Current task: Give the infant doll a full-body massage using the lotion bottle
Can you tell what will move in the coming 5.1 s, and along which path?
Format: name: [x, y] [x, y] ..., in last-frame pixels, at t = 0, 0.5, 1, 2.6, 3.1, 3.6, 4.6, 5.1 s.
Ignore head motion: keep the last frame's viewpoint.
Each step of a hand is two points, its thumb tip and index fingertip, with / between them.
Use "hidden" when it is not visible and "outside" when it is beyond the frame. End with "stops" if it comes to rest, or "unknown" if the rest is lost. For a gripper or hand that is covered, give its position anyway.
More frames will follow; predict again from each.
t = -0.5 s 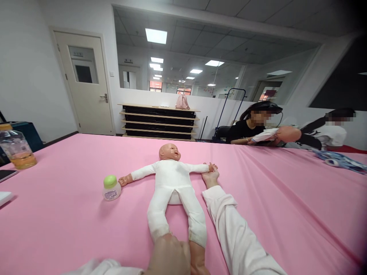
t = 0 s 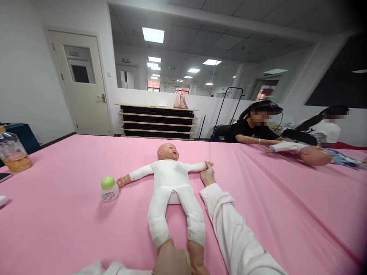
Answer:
left hand: [179, 263]/[181, 267] [147, 217]/[155, 219] [197, 216]/[198, 219] [191, 267]/[191, 272] [187, 267]/outside [146, 192]/[154, 191] [179, 192]/[187, 194] [172, 249]/[171, 243]

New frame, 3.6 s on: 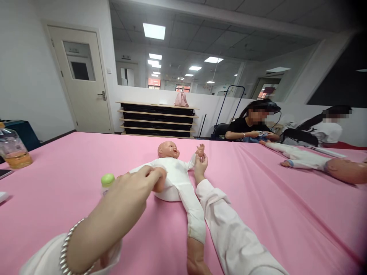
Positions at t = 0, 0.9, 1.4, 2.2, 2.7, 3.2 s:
left hand: [146, 190]/[155, 188] [179, 190]/[188, 192] [172, 246]/[171, 240] [148, 168]/[147, 164] [143, 169]/[140, 168] [139, 168]/[133, 168]
right hand: [198, 155]/[202, 152] [186, 159]/[185, 153] unknown

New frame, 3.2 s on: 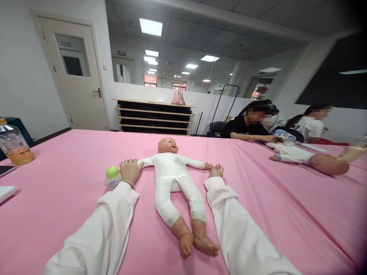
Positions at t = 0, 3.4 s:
left hand: [142, 163]/[136, 163] [150, 172]/[154, 167]
right hand: [211, 165]/[216, 163] [187, 173]/[186, 173]

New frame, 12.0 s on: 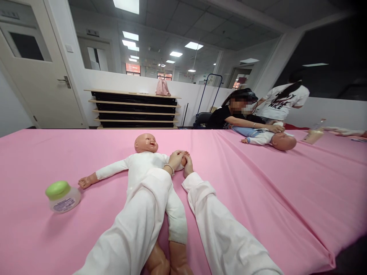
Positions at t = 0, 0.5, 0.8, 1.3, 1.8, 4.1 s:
right hand: [186, 154]/[184, 153] [185, 155]/[183, 153] [186, 152]/[182, 153] [193, 153]/[190, 153] [193, 159]/[198, 155] [98, 169]/[100, 162]

